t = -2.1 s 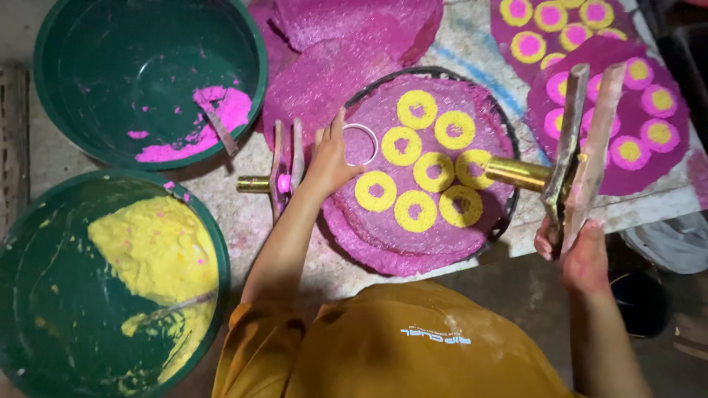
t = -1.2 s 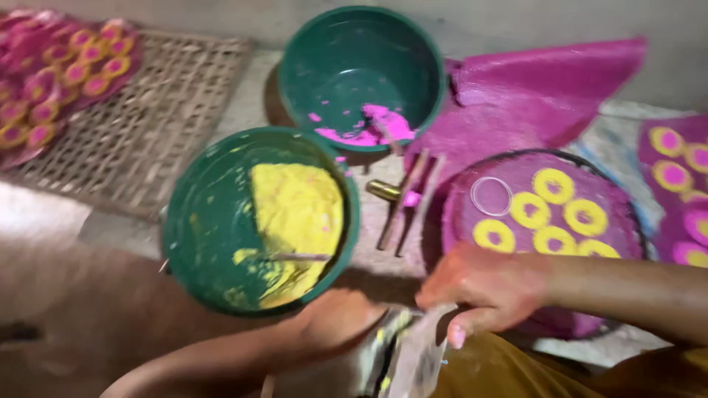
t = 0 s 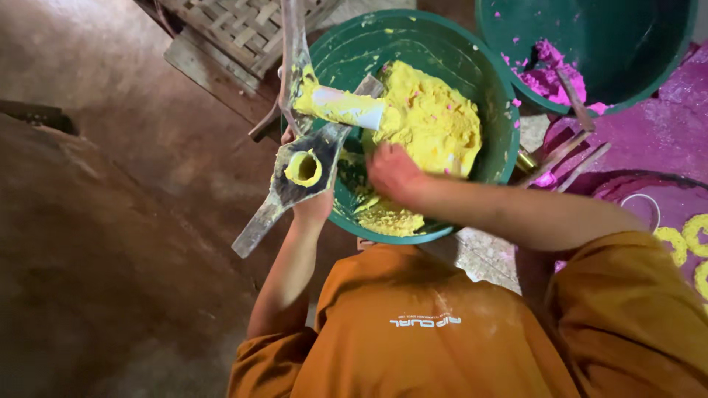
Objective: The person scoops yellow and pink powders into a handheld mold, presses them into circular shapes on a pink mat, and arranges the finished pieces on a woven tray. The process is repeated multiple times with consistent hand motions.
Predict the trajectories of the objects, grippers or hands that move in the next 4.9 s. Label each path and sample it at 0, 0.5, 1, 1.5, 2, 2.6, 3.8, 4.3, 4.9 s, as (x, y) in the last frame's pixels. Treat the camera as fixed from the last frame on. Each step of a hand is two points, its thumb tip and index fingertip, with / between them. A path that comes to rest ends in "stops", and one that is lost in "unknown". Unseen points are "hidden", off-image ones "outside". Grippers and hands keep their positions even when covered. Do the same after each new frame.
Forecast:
wooden and brass press for yellow dough: (306, 144) (299, 145) (304, 134) (373, 173) (366, 162) (333, 126) (528, 217) (589, 282) outside
spatula for yellow dough: hidden (424, 199) (416, 225) (459, 169) (433, 185) (387, 122) hidden (422, 176) (422, 176)
round tray with pink mats: (664, 232) (664, 232) (664, 232) (664, 232) (664, 232) (664, 232) (664, 232) (664, 232) (621, 245)
left hand: (330, 161)/(319, 146) (325, 159)/(311, 141) (330, 145)/(296, 121) (397, 188)/(383, 132) (380, 197)/(371, 142) (357, 129)/(323, 95) (469, 242)/(487, 223) (595, 315)/(619, 298) (599, 146)/(605, 127)
right hand: (385, 185)/(383, 162) (443, 203)/(439, 199) (426, 222)/(411, 213) (482, 175)/(465, 165) (506, 215)/(490, 198) (450, 168)/(419, 123) (688, 157)/(591, 107) (618, 334)/(684, 304) outside/(701, 331)

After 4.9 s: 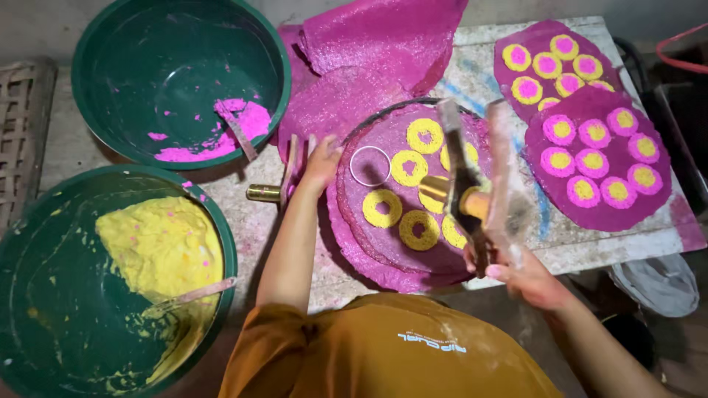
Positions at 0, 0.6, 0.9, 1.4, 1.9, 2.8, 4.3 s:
wooden and brass press for yellow dough: (470, 197) (434, 193) (389, 223) (381, 189) (386, 182) (464, 165) (360, 67)
wooden and brass press for pink dough: (288, 182) (288, 182) (288, 182) (288, 182) (288, 182) (288, 182) (301, 198)
thin white ring mold: (370, 166) (370, 166) (370, 166) (370, 166) (370, 166) (369, 215) (305, 277)
left hand: (345, 148)/(340, 132) (336, 236)/(325, 204) (299, 174)/(340, 136) (295, 149)/(308, 151) (304, 148)/(320, 148) (379, 239)/(354, 181) (327, 237)/(287, 214)
right hand: (489, 271)/(468, 235) (488, 246)/(454, 236) (457, 233)/(426, 266) (427, 202)/(431, 237) (424, 196)/(440, 219) (541, 191)/(493, 198) (320, 148)/(322, 134)

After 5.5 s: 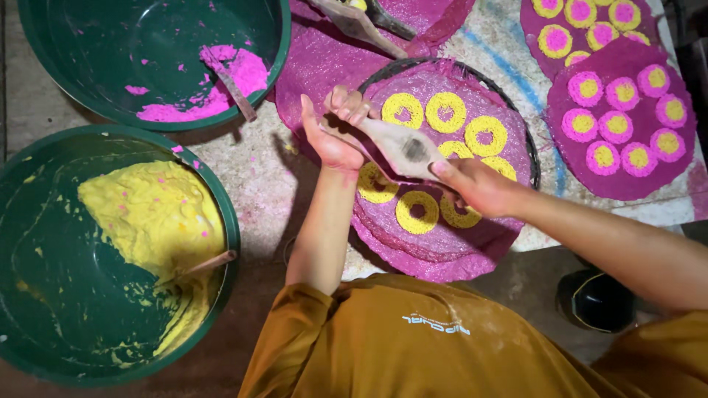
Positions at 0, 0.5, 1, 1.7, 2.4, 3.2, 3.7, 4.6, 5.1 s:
wooden and brass press for pink dough: (400, 149) (400, 154) (455, 172) (458, 125) (447, 80) (450, 73) (480, 78) (519, 55) outside
left hand: (299, 96)/(332, 109) (298, 95)/(340, 110) (372, 111)/(394, 130) (378, 59)/(395, 76) (365, 19)/(384, 34) (367, 4)/(384, 19) (402, 17)/(415, 35) (434, 101)/(424, 63) (328, 354)/(345, 341)
right hand: (438, 166)/(453, 200) (436, 173)/(432, 187) (485, 196)/(482, 221) (486, 149)/(483, 172) (477, 113)/(474, 139) (469, 101)/(466, 128) (499, 103)/(498, 96) (532, 84)/(516, 97) (368, 332)/(373, 261)

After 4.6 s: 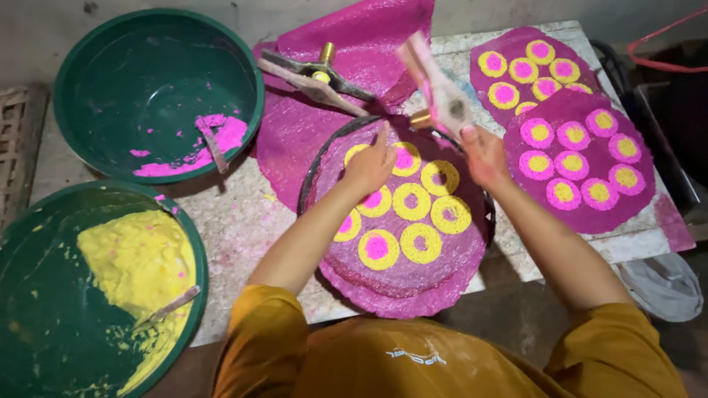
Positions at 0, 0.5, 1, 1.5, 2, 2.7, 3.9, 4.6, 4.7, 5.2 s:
wooden and brass press for pink dough: (442, 105) (198, 355) (130, 376) (58, 140) (56, 121) (58, 125) (58, 122) stops
spatula for pink dough: (212, 147) (212, 147) (212, 147) (212, 147) (218, 134) (199, 137) (206, 142) (183, 148) (192, 160) (186, 156)
left hand: (394, 151)/(382, 121) (261, 361)/(281, 351) (122, 372)/(143, 347) (89, 178)/(108, 167) (88, 144)/(88, 140) (90, 146)/(92, 145) (87, 143)/(89, 140) stops
right hand: (466, 128)/(461, 140) (306, 344)/(307, 275) (139, 384)/(187, 342) (127, 117)/(116, 79) (227, 131)/(228, 121) (214, 141)/(208, 130) (196, 154)/(190, 153) (172, 160)/(174, 156) (182, 166)/(176, 160) (186, 161)/(183, 155)

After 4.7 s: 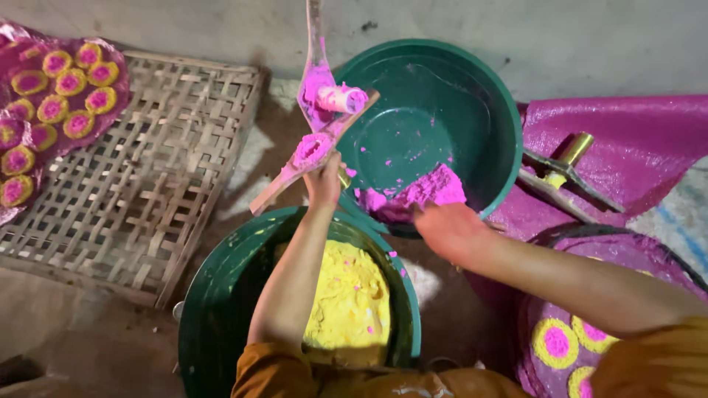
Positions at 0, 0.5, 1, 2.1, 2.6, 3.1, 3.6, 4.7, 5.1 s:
wooden and brass press for pink dough: (321, 124) (320, 122) (323, 121) (388, 230) (374, 204) (365, 183) (409, 222) (399, 255) (394, 244)
spatula for pink dough: (437, 216) (417, 199) (433, 191) (495, 261) (425, 212) (420, 215) (476, 228) (468, 274) (477, 268)
left hand: (335, 150)/(336, 146) (336, 151)/(336, 146) (338, 148)/(334, 143) (401, 259)/(396, 220) (380, 230)/(372, 205) (386, 215)/(363, 173) (396, 233)/(394, 186) (412, 277)/(412, 258) (412, 265)/(404, 237)
right hand: (427, 219)/(421, 208) (417, 205)/(414, 196) (455, 199)/(445, 190) (481, 303)/(465, 286) (475, 275)/(457, 234) (446, 254)/(437, 225) (501, 262)/(485, 242) (440, 312)/(434, 294) (446, 301)/(443, 284)

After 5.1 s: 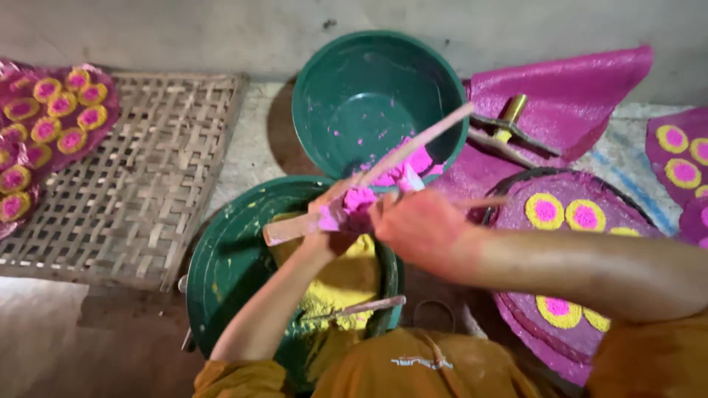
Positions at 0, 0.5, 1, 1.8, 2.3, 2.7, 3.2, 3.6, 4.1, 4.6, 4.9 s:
wooden and brass press for pink dough: (360, 197) (342, 151) (334, 141) (276, 132) (383, 176) (443, 188) outside outside outside outside (685, 350)
spatula for pink dough: (431, 206) (361, 158) (380, 183) (430, 181) stops
round tray with pink mats: (581, 274) (581, 274) (581, 274) (581, 274) (581, 274) (581, 274) (581, 274) (581, 274) (598, 301) (578, 287) (656, 322)
left hand: (376, 212)/(368, 190) (353, 168)/(332, 137) (348, 161)/(321, 126) (294, 169)/(289, 164) (397, 194)/(380, 154) (441, 228)/(435, 198) outside/(621, 370) outside (571, 356)/(524, 307) (484, 272)/(479, 244) (579, 269)/(610, 240)
right hand: (398, 220)/(395, 208) (397, 187)/(381, 151) (393, 196)/(387, 172) (375, 201)/(368, 194) (401, 196)/(398, 187) (587, 234)/(619, 186) outside outside outside outside outside

